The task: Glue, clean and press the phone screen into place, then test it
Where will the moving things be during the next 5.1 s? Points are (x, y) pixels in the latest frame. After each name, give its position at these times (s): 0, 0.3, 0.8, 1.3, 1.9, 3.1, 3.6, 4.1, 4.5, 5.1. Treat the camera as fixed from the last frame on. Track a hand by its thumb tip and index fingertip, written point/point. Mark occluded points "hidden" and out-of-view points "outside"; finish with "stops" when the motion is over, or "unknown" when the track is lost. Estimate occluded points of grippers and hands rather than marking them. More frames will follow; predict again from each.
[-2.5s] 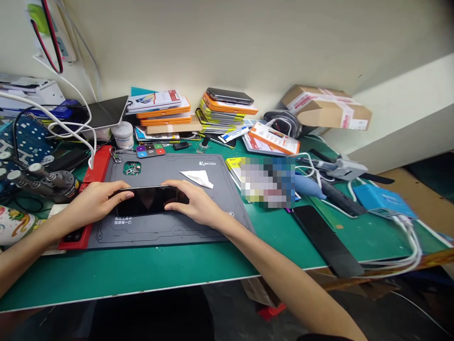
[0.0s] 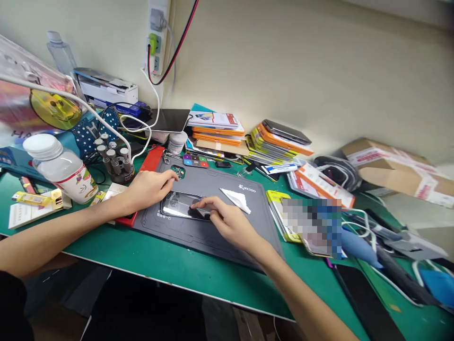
left hand: (172, 179)/(176, 179) (170, 179)/(175, 178) (170, 178)/(175, 177) (170, 179)/(174, 177) (173, 184)/(176, 183) (166, 179)/(171, 179) (172, 179)/(174, 179) (171, 179)/(175, 180) (172, 179)/(176, 180) (185, 209)/(182, 189)
right hand: (212, 211)/(198, 206) (192, 205)/(179, 199) (217, 210)/(204, 205) (197, 206)/(183, 201) (225, 194)/(212, 192) (204, 201)/(186, 198) (210, 202)/(191, 198) (209, 199)/(191, 197) (199, 202)/(181, 197) (215, 198)/(207, 192)

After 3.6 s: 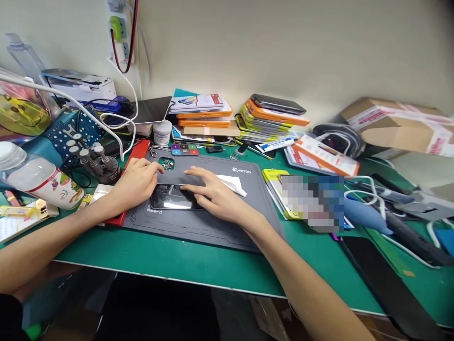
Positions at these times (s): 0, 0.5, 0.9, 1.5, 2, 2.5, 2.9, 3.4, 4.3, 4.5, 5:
left hand: (157, 174)/(161, 174) (156, 175)/(162, 175) (157, 175)/(163, 175) (175, 203)/(170, 183) (171, 212)/(177, 182) (172, 214)/(180, 183) (172, 213)/(178, 182) (173, 212)/(177, 181) (175, 211)/(178, 182) (168, 177)/(169, 178) (165, 178)/(159, 185)
right hand: (199, 192)/(181, 191) (199, 190)/(180, 190) (189, 193)/(170, 191) (204, 187)/(197, 182) (198, 194)/(193, 178) (194, 197)/(193, 178) (193, 198)/(190, 176) (198, 196)/(192, 177) (187, 204)/(181, 178) (183, 205)/(179, 177) (178, 197)/(179, 167)

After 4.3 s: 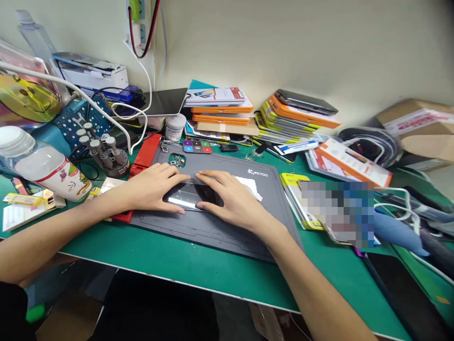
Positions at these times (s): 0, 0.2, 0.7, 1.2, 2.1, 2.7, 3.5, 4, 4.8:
left hand: (185, 210)/(189, 179) (180, 174)/(179, 175) (177, 174)/(169, 181) (172, 178)/(162, 186) (172, 178)/(160, 188) (172, 176)/(168, 179) (163, 179)/(159, 189) (177, 177)/(179, 173) (178, 207)/(180, 182)
right hand: (198, 203)/(193, 175) (194, 204)/(190, 174) (189, 195)/(192, 164) (198, 199)/(196, 175) (204, 200)/(195, 183) (208, 203)/(197, 183) (203, 208)/(196, 180) (211, 207)/(204, 178) (201, 233)/(195, 204)

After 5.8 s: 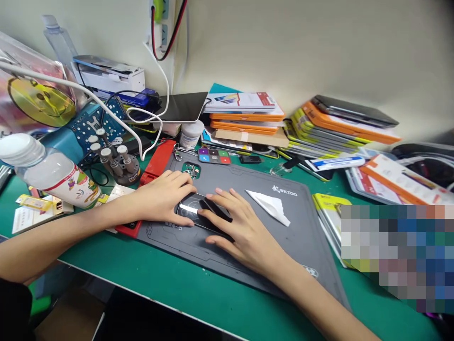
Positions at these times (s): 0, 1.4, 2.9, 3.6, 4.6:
smartphone with black screen: (199, 211) (201, 210) (211, 214) (212, 216) (212, 218)
left hand: (192, 224)/(193, 193) (191, 224)/(193, 193) (199, 199)/(186, 195) (199, 213)/(188, 200) (192, 229)/(188, 201)
right hand: (206, 236)/(200, 211) (218, 216)/(208, 193) (238, 203)/(218, 197) (234, 205)/(218, 203) (237, 207)/(221, 202)

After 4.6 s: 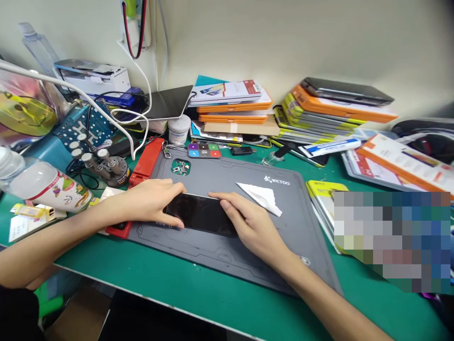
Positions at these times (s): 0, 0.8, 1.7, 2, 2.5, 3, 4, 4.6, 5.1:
smartphone with black screen: (201, 214) (205, 208) (203, 210) (207, 208) (208, 209) (210, 207) (202, 203) (214, 188) (210, 187)
left hand: (183, 227)/(178, 199) (190, 206)/(176, 203) (207, 189)/(189, 195) (206, 184)/(185, 192) (214, 192)/(192, 197) (207, 183)/(185, 191) (189, 162)/(199, 158) (205, 187)/(205, 176) (198, 182)/(200, 180)
right hand: (224, 201)/(210, 197) (226, 198)/(212, 194) (225, 197)/(208, 194) (227, 195)/(210, 191) (227, 198)/(212, 194) (247, 183)/(222, 184) (218, 224)/(216, 189) (247, 189)/(233, 193) (236, 204)/(229, 200)

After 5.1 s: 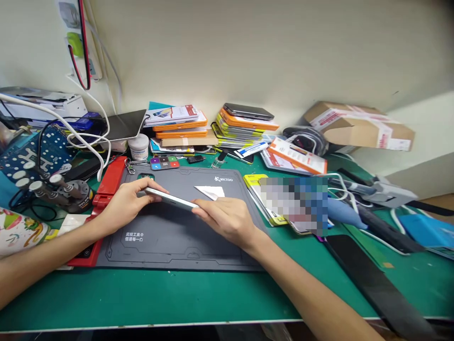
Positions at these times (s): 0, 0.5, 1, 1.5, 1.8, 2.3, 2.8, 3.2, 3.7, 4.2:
smartphone with black screen: (172, 199) (168, 202) (192, 224) (177, 207) (175, 210) (174, 212) (173, 215) (171, 214) (169, 215) (163, 214)
left hand: (161, 196)/(163, 194) (162, 195)/(157, 191) (164, 232)/(185, 223) (159, 218)/(173, 210) (174, 228)/(177, 205) (173, 228)/(178, 209) (171, 229)/(182, 201) (169, 229)/(178, 194) (171, 232)/(175, 192) (172, 199)/(169, 199)
right hand: (193, 210)/(191, 207) (191, 225)/(174, 206) (211, 233)/(193, 221) (198, 218)/(187, 214) (200, 220)/(191, 219) (202, 220)/(192, 219) (200, 226)/(191, 222) (197, 228)/(191, 224) (195, 227)/(190, 226) (208, 192)/(198, 188)

